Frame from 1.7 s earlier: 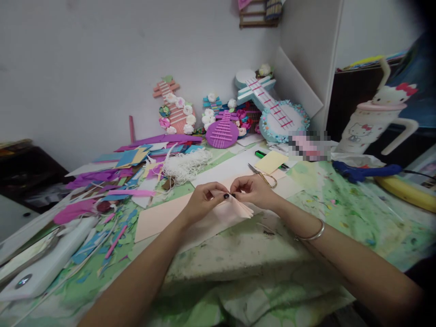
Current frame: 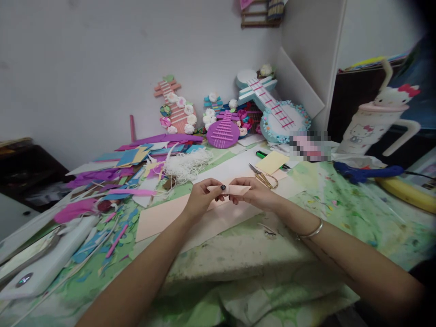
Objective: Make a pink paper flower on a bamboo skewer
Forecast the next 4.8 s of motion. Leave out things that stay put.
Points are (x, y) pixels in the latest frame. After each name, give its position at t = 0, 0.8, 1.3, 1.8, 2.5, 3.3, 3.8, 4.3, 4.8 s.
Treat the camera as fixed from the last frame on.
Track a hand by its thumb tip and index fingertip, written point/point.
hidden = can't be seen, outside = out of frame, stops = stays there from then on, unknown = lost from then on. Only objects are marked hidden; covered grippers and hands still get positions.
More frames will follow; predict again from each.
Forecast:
pink folded paper flower: (232, 191) (230, 186) (227, 183) (227, 186) (227, 187) (226, 187) (226, 185) (220, 175) (229, 180)
left hand: (226, 187)/(224, 190) (224, 185)/(221, 186) (221, 182)/(215, 183) (231, 190)/(228, 185) (231, 189)/(230, 186) (230, 189)/(229, 187) (228, 188)/(226, 184) (219, 184)/(216, 179) (218, 183)/(220, 181)
right hand: (233, 196)/(230, 193) (233, 189)/(233, 187) (238, 189)/(233, 187) (234, 184)/(232, 184) (235, 185)/(234, 185) (237, 184)/(234, 185) (238, 184)/(234, 184) (241, 178)/(240, 164) (241, 177)/(239, 172)

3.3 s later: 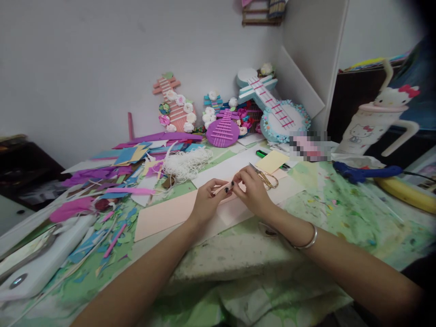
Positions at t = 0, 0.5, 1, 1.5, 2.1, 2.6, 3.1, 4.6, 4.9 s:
pink folded paper flower: (227, 186) (227, 184) (220, 174) (229, 179) (231, 189) (230, 192) (229, 195) stops
left hand: (231, 188)/(229, 186) (228, 187)/(226, 183) (219, 183)/(216, 178) (218, 182)/(220, 180) (228, 197)/(228, 188) (230, 196)/(226, 193) (228, 196)/(225, 195) stops
right hand: (237, 183)/(235, 184) (238, 183)/(235, 184) (242, 177)/(240, 163) (241, 176)/(239, 171) (244, 177)/(238, 177) (240, 185)/(234, 186) (230, 197)/(231, 193) (231, 197)/(232, 199) (231, 198)/(231, 199)

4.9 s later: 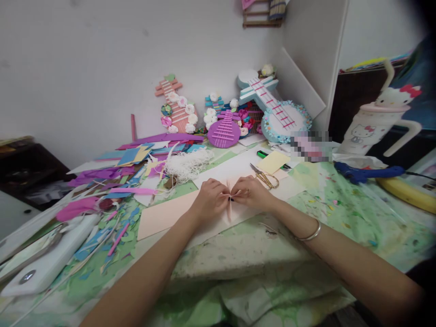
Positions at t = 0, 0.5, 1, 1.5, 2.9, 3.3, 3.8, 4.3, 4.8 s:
left hand: (227, 198)/(228, 198) (229, 199)/(228, 203) (228, 197)/(231, 199) (229, 201)/(231, 204) (227, 195)/(227, 199) (228, 197)/(227, 201) (219, 199)/(229, 204) (224, 193)/(226, 197) (213, 187)/(217, 192)
right hand: (232, 198)/(232, 199) (235, 199)/(233, 201) (234, 197)/(233, 197) (237, 200)/(235, 201) (233, 194)/(232, 197) (232, 196)/(231, 199) (231, 201)/(232, 205) (234, 192)/(234, 196) (242, 186)/(239, 190)

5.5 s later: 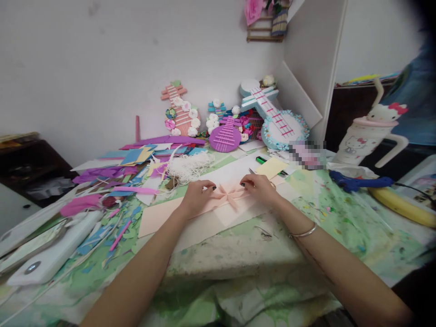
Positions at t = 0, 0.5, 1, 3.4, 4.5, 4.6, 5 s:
left hand: (212, 187)/(216, 187) (224, 186)/(220, 188) (223, 185)/(221, 188) (186, 164)/(187, 163) (185, 158)/(185, 160) (185, 158)/(185, 159) (184, 156)/(184, 154)
right hand: (246, 184)/(241, 186) (273, 166)/(269, 162) (298, 174)/(298, 170) (288, 169)/(292, 168) (282, 163)/(287, 160) (282, 164)/(286, 161) (279, 165)/(283, 161)

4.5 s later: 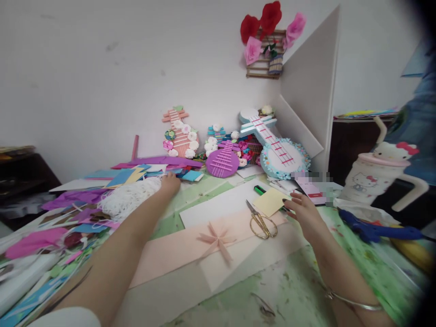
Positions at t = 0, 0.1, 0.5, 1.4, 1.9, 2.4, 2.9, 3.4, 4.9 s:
pink folded paper flower: (217, 242) (217, 242) (217, 242) (217, 242) (217, 242) (217, 242) (218, 247) (218, 251) (212, 251)
bamboo skewer: hidden hidden hidden hidden hidden (234, 197) (215, 206) (212, 215) (213, 200)
left hand: (177, 182)/(177, 184) (177, 182)/(177, 182) (177, 180)/(177, 178) (196, 197)/(202, 198) (210, 215)/(214, 211) (171, 195)/(172, 194) (216, 229)/(214, 230) (220, 234)/(217, 233) (218, 232)/(211, 226)
right hand: (283, 199)/(288, 195) (282, 200)/(288, 195) (279, 201)/(283, 195) (268, 201)/(265, 193) (230, 214)/(223, 213) (246, 207)/(238, 205) (224, 222)/(222, 223) (224, 231)/(221, 230) (220, 226)/(221, 224)

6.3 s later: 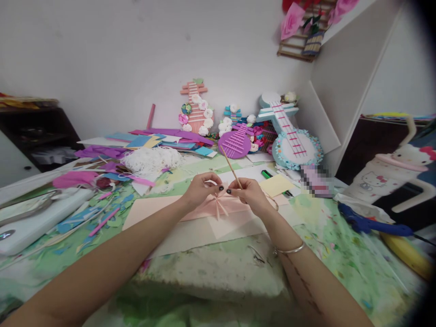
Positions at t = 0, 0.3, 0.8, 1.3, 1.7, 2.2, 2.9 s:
bamboo skewer: (232, 170) (234, 167) (229, 171) (228, 171) (225, 174) (225, 174) (230, 180)
right hand: (228, 191)/(231, 190) (229, 189)/(230, 186) (228, 189)/(233, 190) (228, 187)/(232, 189) (226, 189)/(229, 188) (226, 191)/(230, 188) (239, 185)/(235, 188)

